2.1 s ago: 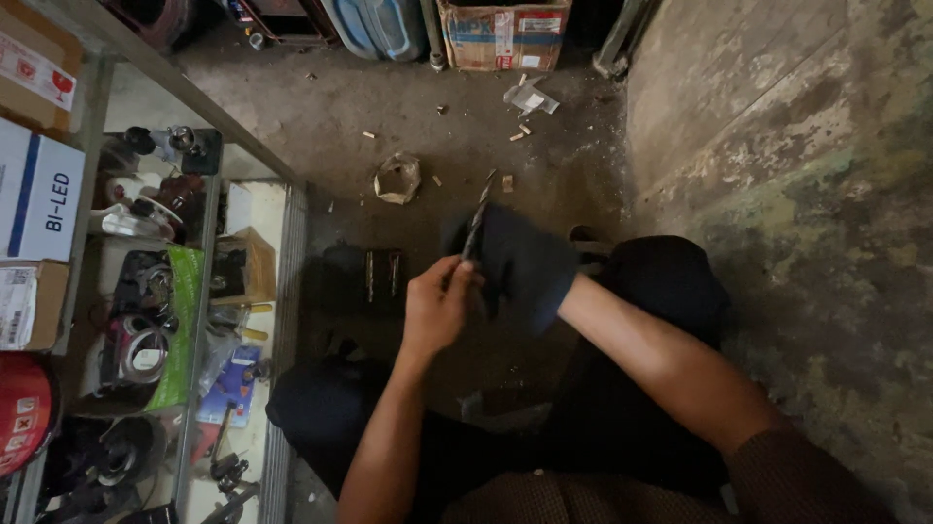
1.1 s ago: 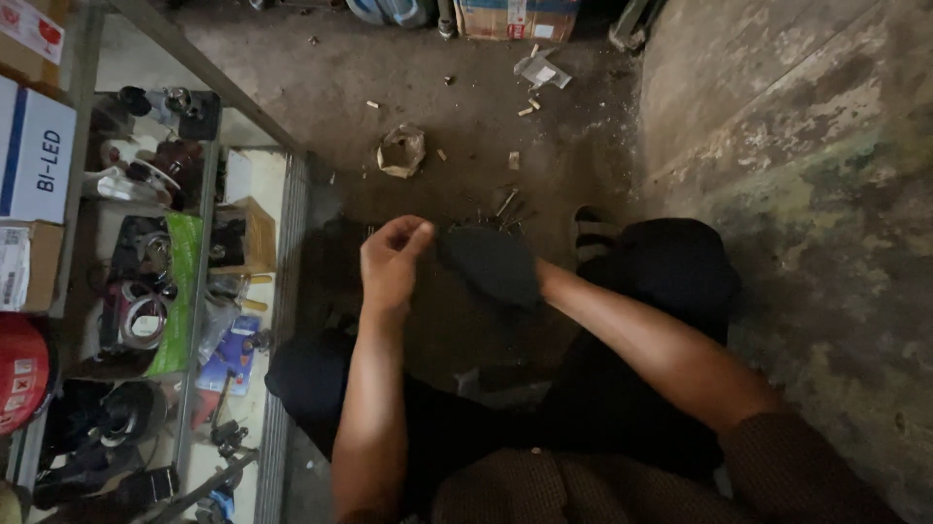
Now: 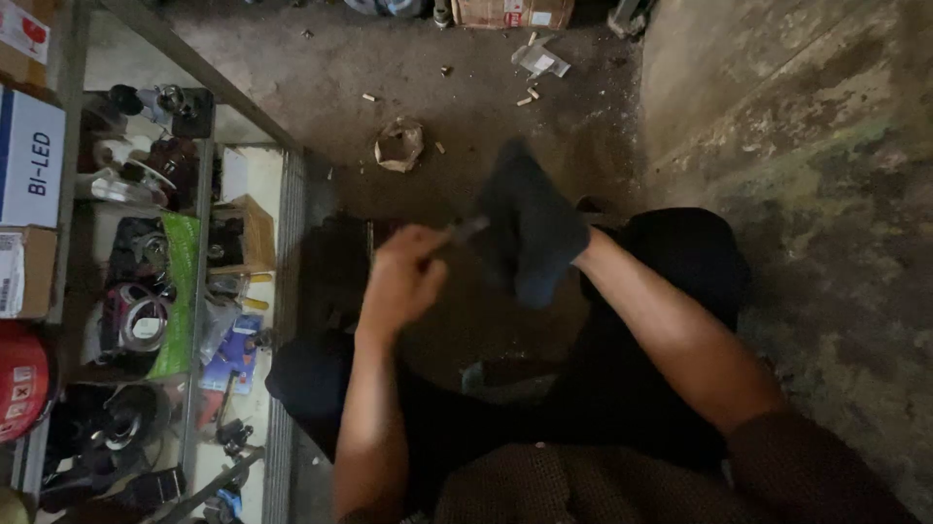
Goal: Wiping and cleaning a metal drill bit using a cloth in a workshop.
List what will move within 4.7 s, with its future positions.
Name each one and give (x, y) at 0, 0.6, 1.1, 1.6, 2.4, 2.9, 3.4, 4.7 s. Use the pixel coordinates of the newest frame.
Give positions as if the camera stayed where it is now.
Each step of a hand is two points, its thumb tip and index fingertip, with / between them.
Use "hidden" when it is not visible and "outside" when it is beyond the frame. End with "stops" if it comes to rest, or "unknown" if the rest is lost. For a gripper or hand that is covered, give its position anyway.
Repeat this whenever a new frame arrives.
metal twist drill bit: (455, 234) (460, 243) (413, 223) (447, 225) (393, 224) (429, 226) (438, 226) (414, 220)
dark grey cloth: (528, 223) (512, 267) (475, 243) (499, 256) (482, 258) (475, 261) (486, 256) (510, 234)
left hand: (438, 262)/(447, 235) (455, 245)/(454, 237) (389, 208)/(391, 230) (437, 227)/(440, 207) (353, 204)/(355, 216) (414, 207)/(409, 217) (417, 211)/(419, 207) (419, 219)/(435, 223)
right hand: (490, 247)/(477, 218) (466, 244)/(450, 224) (452, 252)/(442, 237) (474, 256)/(467, 222) (471, 263)/(453, 242) (457, 270)/(448, 257) (460, 266)/(454, 237) (478, 236)/(474, 212)

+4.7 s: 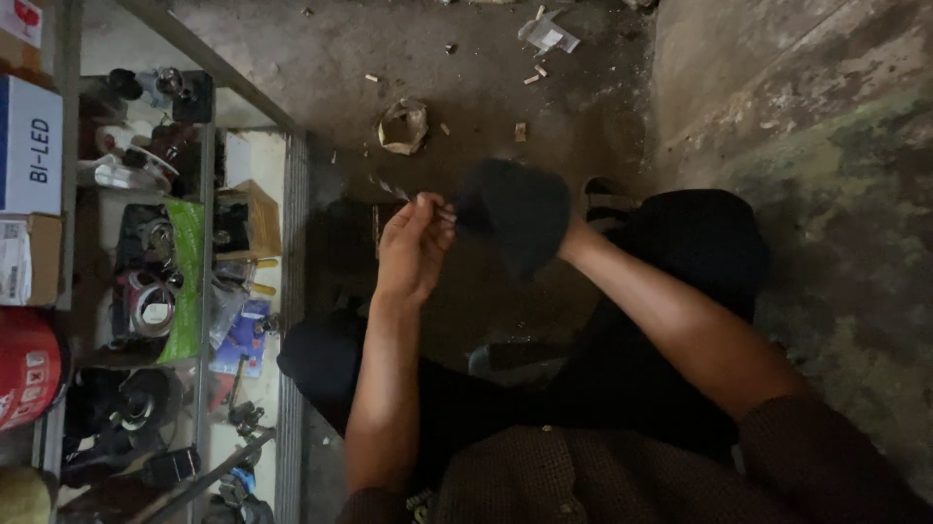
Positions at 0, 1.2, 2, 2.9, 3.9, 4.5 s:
metal twist drill bit: (414, 199) (471, 215) (461, 219) (463, 203) (414, 228) (433, 232)
dark grey cloth: (513, 213) (525, 206) (511, 220) (522, 207) (510, 231) (490, 273)
left hand: (419, 198)/(437, 203) (477, 227)/(463, 228) (444, 242)/(453, 219) (461, 235)/(455, 214) (395, 202)/(382, 174) (428, 210)/(419, 183)
right hand: (480, 216)/(476, 190) (489, 218)/(497, 190) (479, 235)/(471, 206) (490, 210)/(482, 189) (488, 239)/(469, 223) (461, 266)/(457, 283)

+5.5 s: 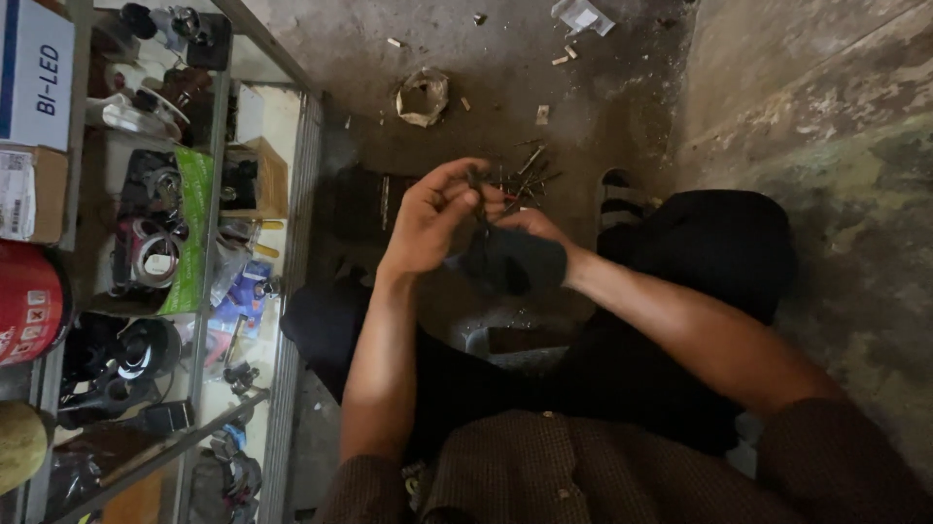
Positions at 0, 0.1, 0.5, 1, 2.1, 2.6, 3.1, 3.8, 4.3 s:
metal twist drill bit: (480, 211) (480, 212) (466, 208) (486, 212) (490, 204) (487, 181) (518, 163) (460, 205) (462, 204)
dark grey cloth: (513, 262) (515, 260) (511, 254) (520, 253) (517, 250) (516, 230) (535, 193) (532, 215) (550, 187)
left hand: (472, 194)/(482, 164) (471, 197)/(481, 170) (464, 187)/(457, 164) (482, 200)/(492, 179) (481, 202)/(489, 188) (480, 187)/(476, 163) (509, 201)/(501, 202) (450, 194)/(446, 214) (442, 183)/(437, 201)
right hand: (494, 235)/(482, 238) (495, 233)/(484, 241) (487, 239)/(479, 242) (493, 232)/(485, 239) (491, 227)/(480, 238) (503, 196)/(489, 208) (523, 169)/(505, 165) (538, 194)/(510, 187) (570, 156)/(517, 166)

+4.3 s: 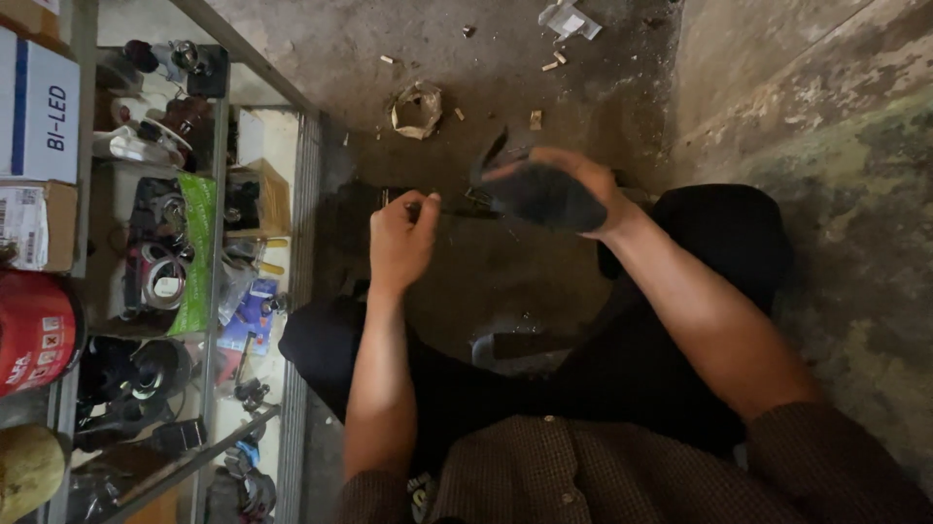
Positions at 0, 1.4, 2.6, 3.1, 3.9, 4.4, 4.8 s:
metal twist drill bit: (455, 213) (465, 204) (442, 193) (426, 181) (435, 183) (490, 211) (510, 200)
dark grey cloth: (539, 192) (491, 247) (496, 233) (515, 255) (504, 244) (503, 201) (524, 191)
left hand: (434, 193)/(430, 211) (462, 202)/(459, 209) (443, 189)/(444, 194) (421, 176)/(438, 177) (443, 188)/(459, 189) (491, 217)/(496, 220) (509, 231)/(509, 243)
right hand: (556, 161)/(505, 173) (489, 214)/(480, 230) (480, 215)/(499, 218) (486, 213)/(502, 214) (493, 225)/(484, 213) (508, 181)/(496, 181) (527, 158)/(516, 145)

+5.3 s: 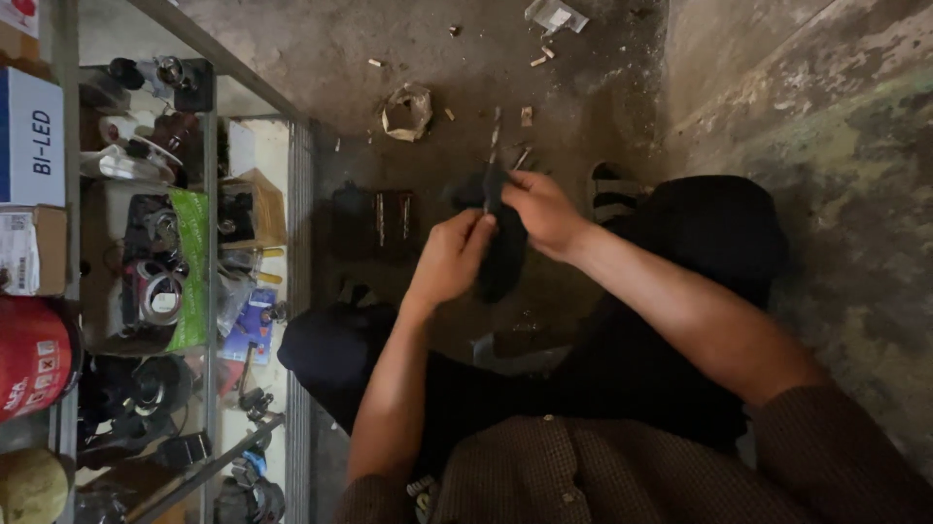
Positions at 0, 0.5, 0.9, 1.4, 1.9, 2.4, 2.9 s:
metal twist drill bit: (493, 160) (466, 168) (457, 221) (436, 202) (434, 198) (463, 219) (443, 223)
dark grey cloth: (499, 237) (535, 140) (511, 147) (499, 256) (495, 254) (495, 189) (484, 228)
left hand: (490, 220)/(486, 233) (430, 191)/(433, 190) (440, 209)/(434, 201) (408, 179)/(410, 198) (397, 180)/(416, 177) (456, 233)/(456, 220) (413, 231)/(412, 223)
right hand: (496, 185)/(482, 187) (568, 116)/(541, 109) (535, 151)/(520, 142) (468, 226)/(462, 218) (488, 221)/(487, 232) (510, 185)/(481, 179) (489, 223)/(485, 204)

